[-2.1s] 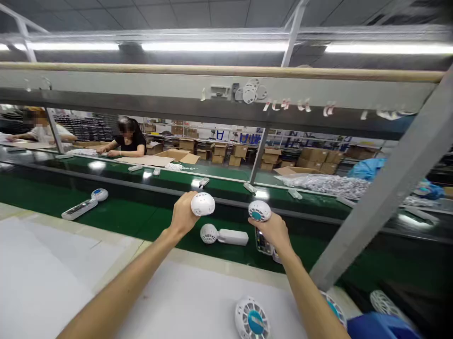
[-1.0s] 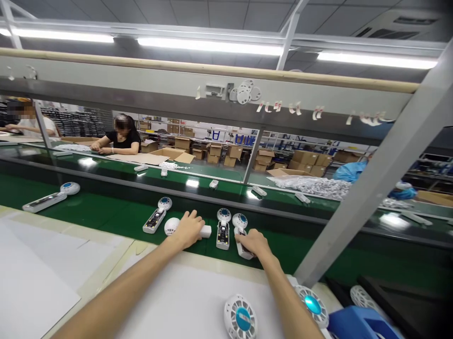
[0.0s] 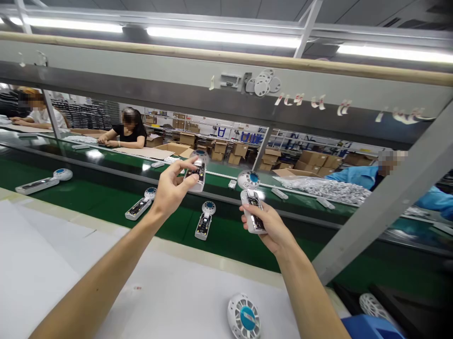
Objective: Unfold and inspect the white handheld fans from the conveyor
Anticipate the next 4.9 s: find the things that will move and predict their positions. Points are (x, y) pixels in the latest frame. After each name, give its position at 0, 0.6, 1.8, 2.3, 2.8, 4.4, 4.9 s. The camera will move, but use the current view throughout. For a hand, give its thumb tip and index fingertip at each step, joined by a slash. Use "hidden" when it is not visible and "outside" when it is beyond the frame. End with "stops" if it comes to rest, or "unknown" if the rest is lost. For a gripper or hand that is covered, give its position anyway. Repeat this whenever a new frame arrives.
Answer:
white handheld fan: (197, 172) (216, 187) (214, 181) (214, 184) (208, 180) (169, 182) (116, 170)
white handheld fan: (251, 202) (266, 190) (255, 189) (255, 189) (260, 189) hidden (276, 200)
left hand: (200, 175)/(198, 167) (217, 192)/(218, 177) (223, 202)/(213, 172) (223, 205)/(217, 175) (222, 205)/(215, 175) (194, 185)/(190, 181) (156, 156)/(150, 165)
right hand: (242, 204)/(244, 204) (262, 206)/(258, 186) (249, 208)/(254, 178) (250, 208)/(254, 179) (254, 210)/(257, 178) unknown

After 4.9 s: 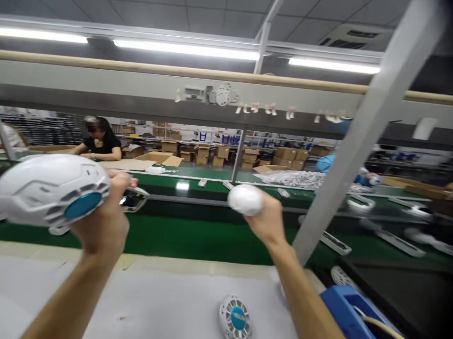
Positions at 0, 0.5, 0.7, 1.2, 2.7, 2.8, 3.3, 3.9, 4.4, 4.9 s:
white handheld fan: (74, 193) (127, 193) (186, 207) (173, 221) (164, 224) stops
white handheld fan: (246, 200) (231, 225) (225, 231) (177, 229) stops
white handheld fan: (328, 238) (328, 238) (328, 238) (328, 238) (328, 238) (328, 238) (328, 238) (328, 238) (234, 223) (227, 217)
left hand: (125, 172)/(120, 181) (168, 198)/(160, 190) (190, 205)/(182, 198) (176, 217)/(170, 211) (217, 256)/(214, 264) (217, 257)/(214, 265) (217, 257)/(213, 265) (217, 258)/(213, 266) (216, 244)/(214, 251) (202, 214)/(200, 212)
right hand: (240, 203)/(243, 200) (220, 221)/(223, 219) (220, 229)/(221, 225) (223, 233)/(222, 228) (222, 234)/(218, 232) (222, 235)/(218, 232) (222, 235)/(217, 233) (223, 233)/(219, 229) (227, 234)/(229, 232) (217, 219)/(217, 213)

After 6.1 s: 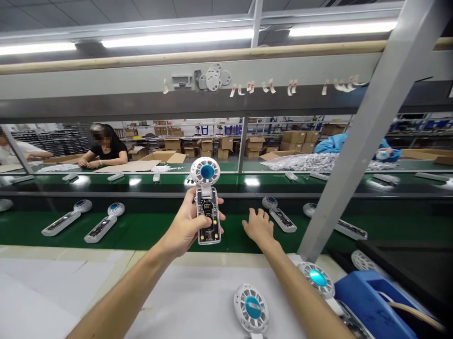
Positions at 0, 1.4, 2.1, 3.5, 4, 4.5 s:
white handheld fan: (207, 201) (200, 200) (200, 200) (141, 194) hidden hidden
white handheld fan: (279, 214) (243, 214) (244, 172) (240, 180) (246, 183) (262, 174)
left hand: (215, 219)/(209, 191) (212, 219)/(208, 194) (211, 218)/(205, 193) (169, 183)/(160, 185) unknown
right hand: (247, 220)/(252, 210) (241, 214)/(241, 219) (253, 176)/(247, 166) (234, 199)/(241, 167) (240, 206)/(243, 162) (256, 195)/(255, 160)

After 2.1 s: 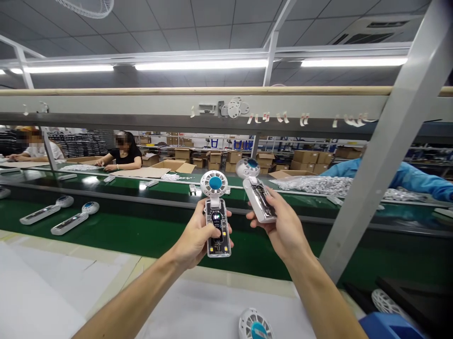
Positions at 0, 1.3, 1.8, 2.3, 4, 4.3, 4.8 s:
white handheld fan: (217, 213) (156, 201) hidden hidden (139, 224) stops
white handheld fan: (256, 190) (263, 197) (283, 203) (322, 197) (408, 206) (347, 198) (273, 224)
white handheld fan: (399, 258) (399, 258) (399, 258) (399, 258) (219, 215) (215, 205) (214, 191)
left hand: (223, 231)/(218, 207) (186, 193)/(178, 195) unknown
right hand: (264, 195)/(259, 185) (246, 215)/(253, 185) (253, 223)/(257, 181) (269, 214)/(267, 180) (292, 207)/(288, 172) (288, 202)/(281, 179) unknown

